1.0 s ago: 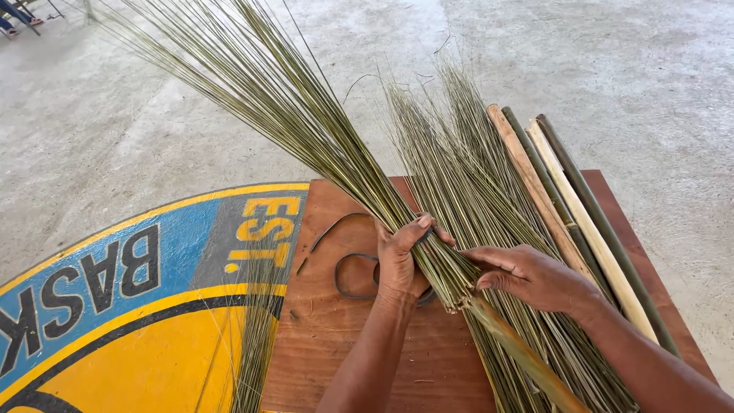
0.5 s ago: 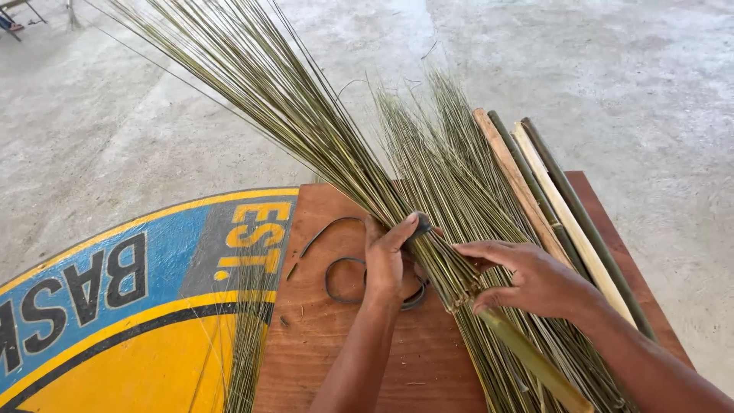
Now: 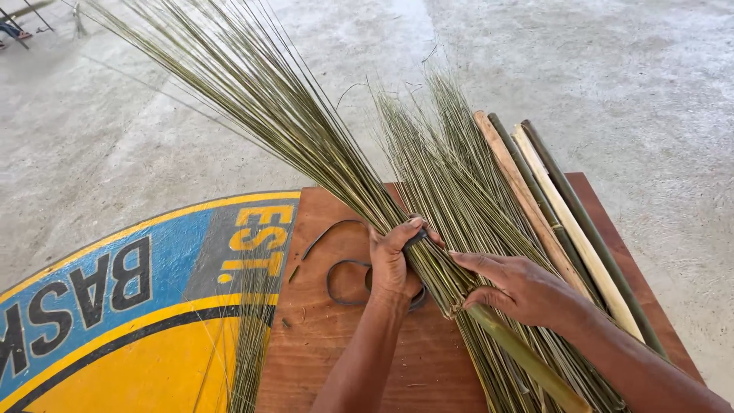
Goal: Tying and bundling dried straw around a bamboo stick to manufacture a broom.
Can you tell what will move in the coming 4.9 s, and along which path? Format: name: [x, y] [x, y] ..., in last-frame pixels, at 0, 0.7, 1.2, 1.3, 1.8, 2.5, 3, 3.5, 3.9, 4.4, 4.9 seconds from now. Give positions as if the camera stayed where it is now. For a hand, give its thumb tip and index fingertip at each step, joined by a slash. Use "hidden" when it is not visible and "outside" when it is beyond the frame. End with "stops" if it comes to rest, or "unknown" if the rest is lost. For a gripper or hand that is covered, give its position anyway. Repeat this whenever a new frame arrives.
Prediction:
left hand: [418, 221]/[414, 215] [418, 216]/[424, 210] [426, 216]/[413, 201] [426, 217]/[423, 211] [418, 212]/[392, 198] [414, 212]/[401, 214] [422, 212]/[423, 212] [420, 218]/[383, 211] [425, 228]/[423, 217] [431, 223]/[428, 217] [432, 227]/[426, 222]
right hand: [468, 303]/[451, 253] [479, 319]/[466, 245] [470, 319]/[458, 246] [471, 314]/[459, 248] [466, 292]/[460, 249] [466, 300]/[456, 253] [459, 317]/[458, 252] [477, 288]/[468, 249] [456, 314]/[449, 248] [445, 325]/[449, 243] [458, 328]/[448, 242]

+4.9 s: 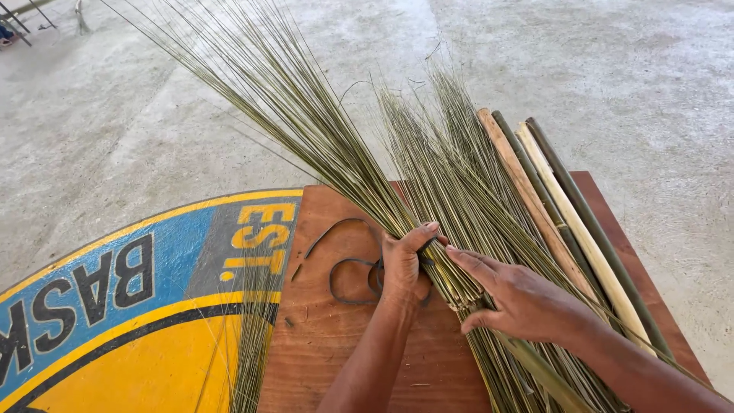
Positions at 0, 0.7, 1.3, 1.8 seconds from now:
left hand: [434, 226]/[428, 222] [420, 212]/[431, 213] [420, 205]/[424, 211] [424, 206]/[424, 208]
right hand: [459, 328]/[449, 242] [455, 311]/[453, 231] [457, 318]/[447, 238] [450, 302]/[455, 236]

